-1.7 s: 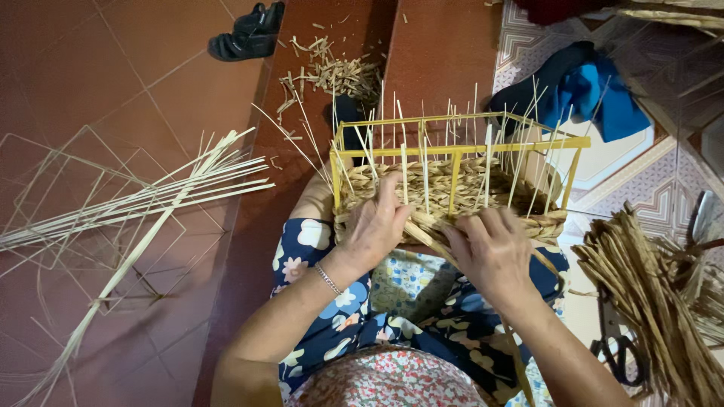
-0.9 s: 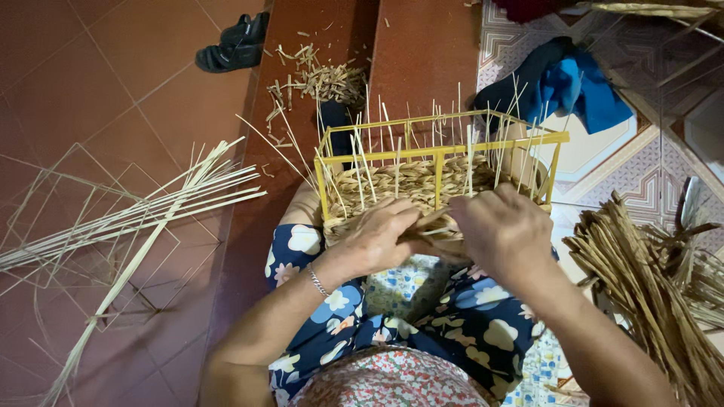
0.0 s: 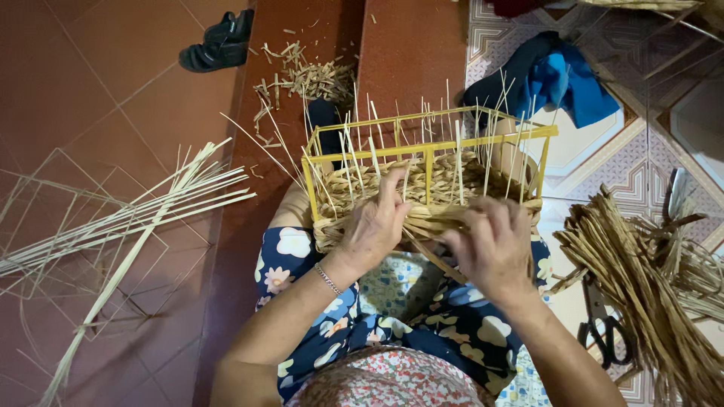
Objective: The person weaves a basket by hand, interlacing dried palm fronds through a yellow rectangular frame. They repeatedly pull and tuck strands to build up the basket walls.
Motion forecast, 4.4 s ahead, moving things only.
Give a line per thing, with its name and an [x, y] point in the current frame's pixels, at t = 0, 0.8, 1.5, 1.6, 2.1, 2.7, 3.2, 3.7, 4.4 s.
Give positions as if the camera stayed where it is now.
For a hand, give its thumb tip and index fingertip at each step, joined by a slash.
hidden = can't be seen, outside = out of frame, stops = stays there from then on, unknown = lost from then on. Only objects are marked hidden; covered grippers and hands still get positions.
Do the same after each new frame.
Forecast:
woven basket with yellow frame: [425, 184] [418, 188] [415, 190] [414, 190] [422, 177] [419, 174] [408, 182] [410, 198] [412, 195]
left hand: [404, 205]/[399, 176] [411, 223]/[420, 216] [400, 220]/[404, 201] [404, 224]/[405, 208] [370, 226]/[373, 211] [306, 173]/[300, 181] [298, 178]/[292, 193] [302, 185]/[296, 191] [427, 215]/[426, 201]
right hand: [443, 234]/[467, 219] [545, 272]/[525, 235] [426, 202]/[414, 175] [424, 198]/[411, 180] [441, 191]/[437, 183] [463, 197]/[459, 203] [513, 214]/[506, 244] [576, 234]/[567, 256] [457, 270]/[461, 267]

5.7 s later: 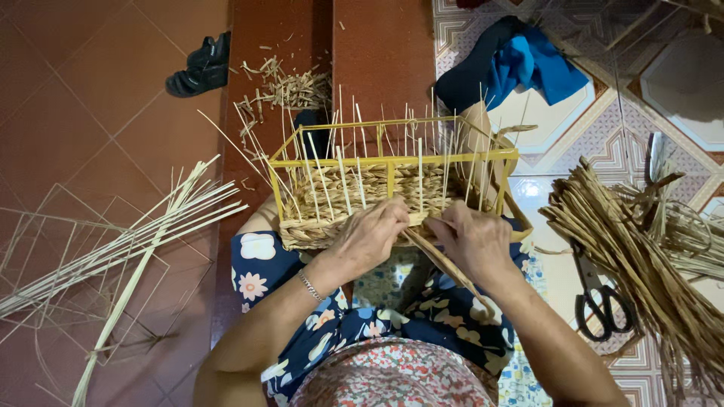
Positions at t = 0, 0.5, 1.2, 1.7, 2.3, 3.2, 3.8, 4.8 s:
woven basket with yellow frame: [393, 187] [389, 184] [390, 186] [390, 183] [376, 183] [379, 174] [391, 181] [384, 182]
long dried palm frond: hidden hidden hidden hidden hidden [645, 271] [563, 260] [528, 243]
left hand: [405, 222]/[401, 217] [396, 208]/[405, 190] [426, 250]/[422, 232] [417, 235]/[414, 233] [413, 206]/[412, 200] [412, 216]/[414, 206] [411, 243]/[410, 237] [419, 211]/[415, 215]
right hand: [430, 222]/[455, 224] [445, 260]/[450, 244] [458, 234]/[472, 237] [449, 218]/[465, 220] [517, 284]/[541, 290] [558, 214]/[563, 215] [453, 235]/[468, 230] [461, 269]/[476, 259]

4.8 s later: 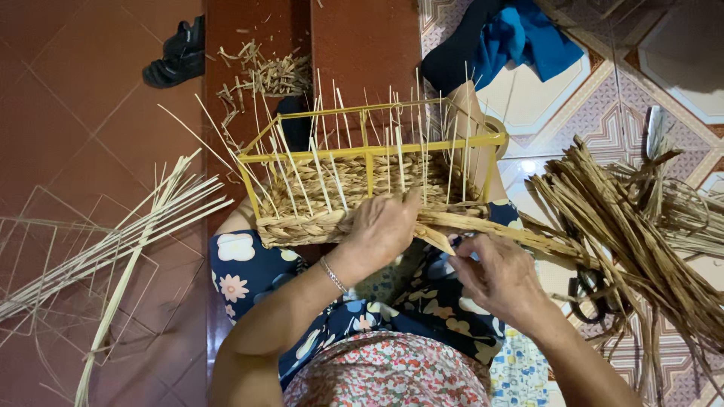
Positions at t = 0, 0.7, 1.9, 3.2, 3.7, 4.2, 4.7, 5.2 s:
woven basket with yellow frame: [370, 177] [371, 180] [366, 180] [365, 179] [363, 180] [363, 180] [358, 180] [354, 175]
long dried palm frond: [520, 235] [556, 248] [521, 236] [523, 228] [507, 225] [521, 225] [526, 242] [529, 232]
left hand: [407, 206]/[404, 211] [415, 229]/[427, 220] [430, 196]/[425, 171] [438, 229]/[448, 198] [435, 220]/[437, 217] [440, 220]/[438, 212] [439, 201]/[438, 188] [433, 205]/[433, 201]
right hand: [452, 265]/[467, 254] [463, 201]/[472, 198] [577, 250]/[597, 250] [498, 226]/[511, 218] [492, 211]/[500, 206] [474, 217]/[487, 206] [483, 223]/[496, 222] [484, 250]/[488, 229]

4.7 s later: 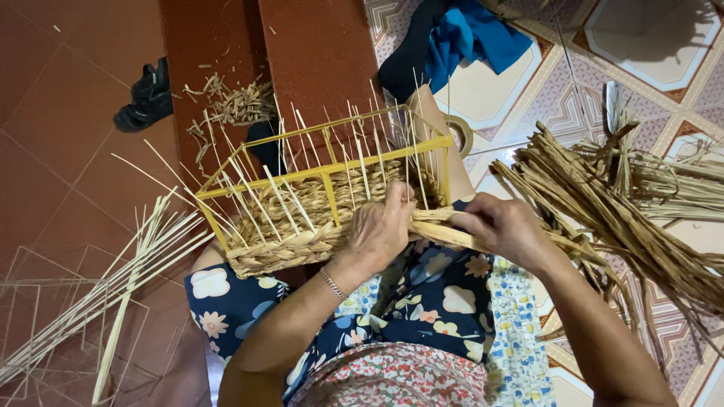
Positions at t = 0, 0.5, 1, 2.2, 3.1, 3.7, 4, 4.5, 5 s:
long dried palm frond: [498, 232] [501, 222] [552, 213] [515, 209] [562, 236] [597, 200] [523, 75] [474, 91] [336, 130]
left hand: [410, 203]/[406, 192] [405, 208]/[405, 204] [424, 237]/[433, 212] [429, 193]/[424, 174] [425, 203]/[440, 192] [438, 223]/[446, 208] [435, 203]/[429, 185] [452, 209]/[431, 212] [412, 225]/[420, 214]
right hand: [455, 219]/[468, 216] [461, 245]/[461, 224] [463, 212]/[466, 201] [481, 211]/[497, 188] [635, 249]/[635, 241] outside [515, 176]/[511, 179] [448, 169]/[433, 166] [485, 173]/[477, 174]

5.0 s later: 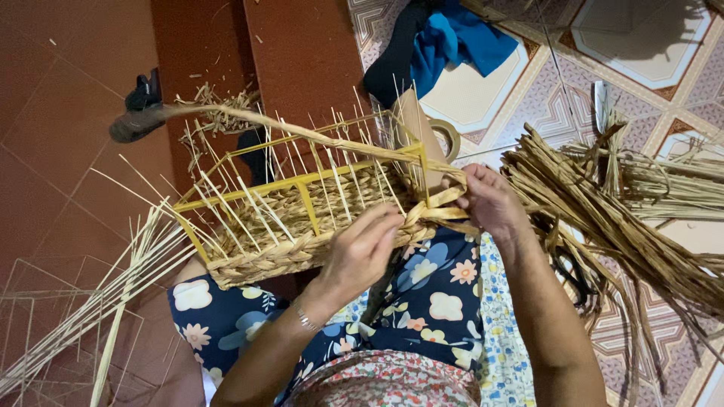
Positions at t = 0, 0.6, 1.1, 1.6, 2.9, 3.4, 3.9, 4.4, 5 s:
woven basket with yellow frame: [305, 206] [321, 196] [336, 206] [326, 212] [308, 216] [276, 201] [243, 213] [221, 210] [230, 202]
long dried palm frond: [322, 138] [386, 154] [446, 166] [521, 213] [556, 193] [488, 211] [380, 200] [328, 213] [299, 193]
left hand: [395, 231]/[402, 220] [450, 389]/[466, 390] [370, 246]/[375, 235] [424, 277]/[431, 265] [442, 208]/[424, 222] [357, 190]/[353, 211] [235, 222]/[237, 237] [185, 263]/[187, 268] [205, 246]/[194, 245]
right hand: [470, 178]/[463, 178] [522, 163]/[505, 175] [547, 167]/[536, 162] [577, 185]/[572, 192] [440, 207]/[439, 202] [415, 192]/[415, 197] [333, 197]/[345, 202] [273, 229]/[287, 225] [259, 217]/[275, 207]

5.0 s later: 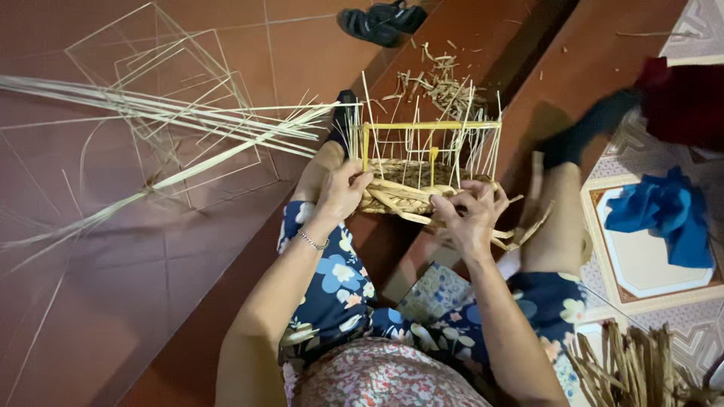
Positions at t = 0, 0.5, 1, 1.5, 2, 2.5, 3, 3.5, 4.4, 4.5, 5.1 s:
woven basket with yellow frame: [425, 170] [435, 166] [440, 167] [442, 172] [448, 170] [440, 164] [441, 171] [440, 168] [436, 168] stops
long dried palm frond: [481, 220] [461, 192] [459, 178] [464, 192] [464, 202] [468, 201] [470, 207] [456, 202] [457, 200] [459, 203] [485, 212]
left hand: [370, 175]/[363, 165] [374, 172]/[371, 163] [387, 194]/[397, 170] [397, 182]/[402, 178] [396, 182]/[393, 179] [399, 185]/[407, 183] [407, 183]/[410, 179] [394, 203]/[416, 180] [404, 183]/[403, 182] [402, 180]/[404, 162] [417, 187]/[422, 183]
right hand: [434, 203]/[450, 209] [441, 185]/[454, 190] [440, 167]/[448, 173] [451, 194]/[455, 196] [433, 197]/[449, 200] [419, 227]/[429, 223] [406, 270]/[410, 264] [481, 188]/[494, 189] [446, 201]/[456, 196] [448, 205]/[456, 199] [438, 222]/[440, 204]

